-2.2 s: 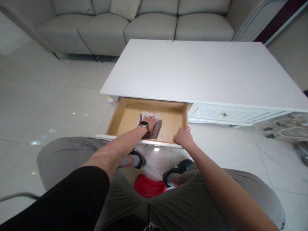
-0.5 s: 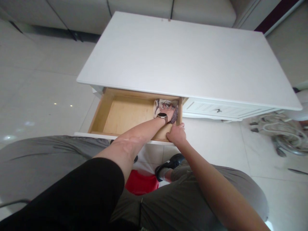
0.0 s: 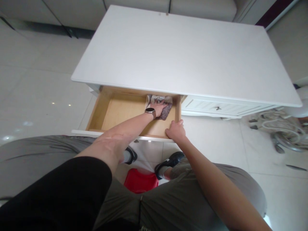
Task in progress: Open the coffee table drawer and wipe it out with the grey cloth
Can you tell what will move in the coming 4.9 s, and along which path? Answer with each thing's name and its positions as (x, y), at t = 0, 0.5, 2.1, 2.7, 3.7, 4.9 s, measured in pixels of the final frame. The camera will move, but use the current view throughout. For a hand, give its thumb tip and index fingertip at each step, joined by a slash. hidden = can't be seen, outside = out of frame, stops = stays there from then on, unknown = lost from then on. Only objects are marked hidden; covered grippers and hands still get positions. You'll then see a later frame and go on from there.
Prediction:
grey patterned cloth: (160, 107) hidden hidden (166, 116) (114, 100) hidden

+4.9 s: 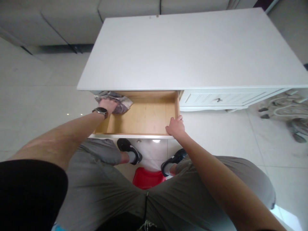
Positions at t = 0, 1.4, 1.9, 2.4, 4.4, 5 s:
grey patterned cloth: hidden hidden hidden (108, 122) (111, 102) (113, 103)

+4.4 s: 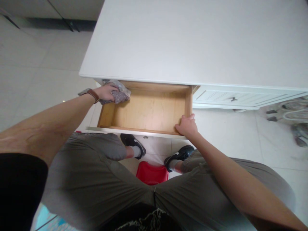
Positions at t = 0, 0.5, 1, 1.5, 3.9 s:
grey patterned cloth: (116, 92) (119, 94) (118, 98) (117, 104) (109, 113)
left hand: (116, 100)/(119, 94) (116, 104)/(119, 95) (117, 108)/(120, 101) (117, 113)/(119, 106) (105, 120)/(108, 122)

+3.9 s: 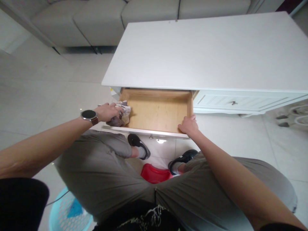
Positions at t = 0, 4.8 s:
grey patterned cloth: (120, 114) (143, 118)
left hand: (116, 120)/(119, 122) (136, 123)/(141, 125)

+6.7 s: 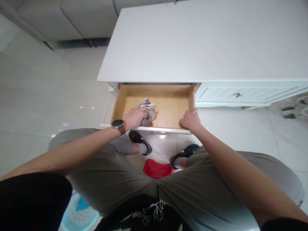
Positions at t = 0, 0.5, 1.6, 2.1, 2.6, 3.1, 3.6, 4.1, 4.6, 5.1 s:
grey patterned cloth: (147, 112) (171, 114) hidden (151, 110) (155, 108) (169, 111) (135, 111) (146, 111) (149, 110) (159, 109)
left hand: (142, 119)/(145, 121) (167, 120)/(170, 122) unknown
right hand: (181, 119)/(187, 115) (182, 117)/(187, 114) (183, 108)/(186, 110) (182, 109)/(187, 112) (182, 110)/(187, 112) (183, 107)/(187, 110) (183, 109)/(187, 111) (183, 111)/(187, 111) (187, 104)/(189, 105) (176, 114)/(175, 112)

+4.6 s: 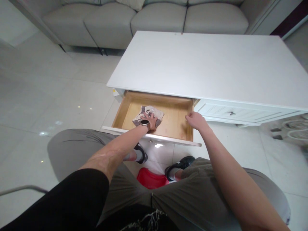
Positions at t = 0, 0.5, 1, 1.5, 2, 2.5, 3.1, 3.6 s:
grey patterned cloth: (150, 117) (159, 118) (166, 118) (178, 110) (185, 123) (198, 119) (159, 121) (118, 116)
left hand: (156, 130)/(157, 119) (154, 125)/(159, 121) (161, 120)/(163, 120) (158, 118)/(159, 113) (161, 139)/(157, 135) (162, 128)/(160, 124) (118, 99)/(120, 100) (116, 98)/(120, 99)
right hand: (186, 116)/(188, 118) (175, 124)/(175, 122) (169, 128)/(168, 120) (183, 108)/(183, 108) (192, 130)/(186, 122) (199, 130)/(198, 127) (152, 130)/(153, 123) (107, 123)/(107, 117)

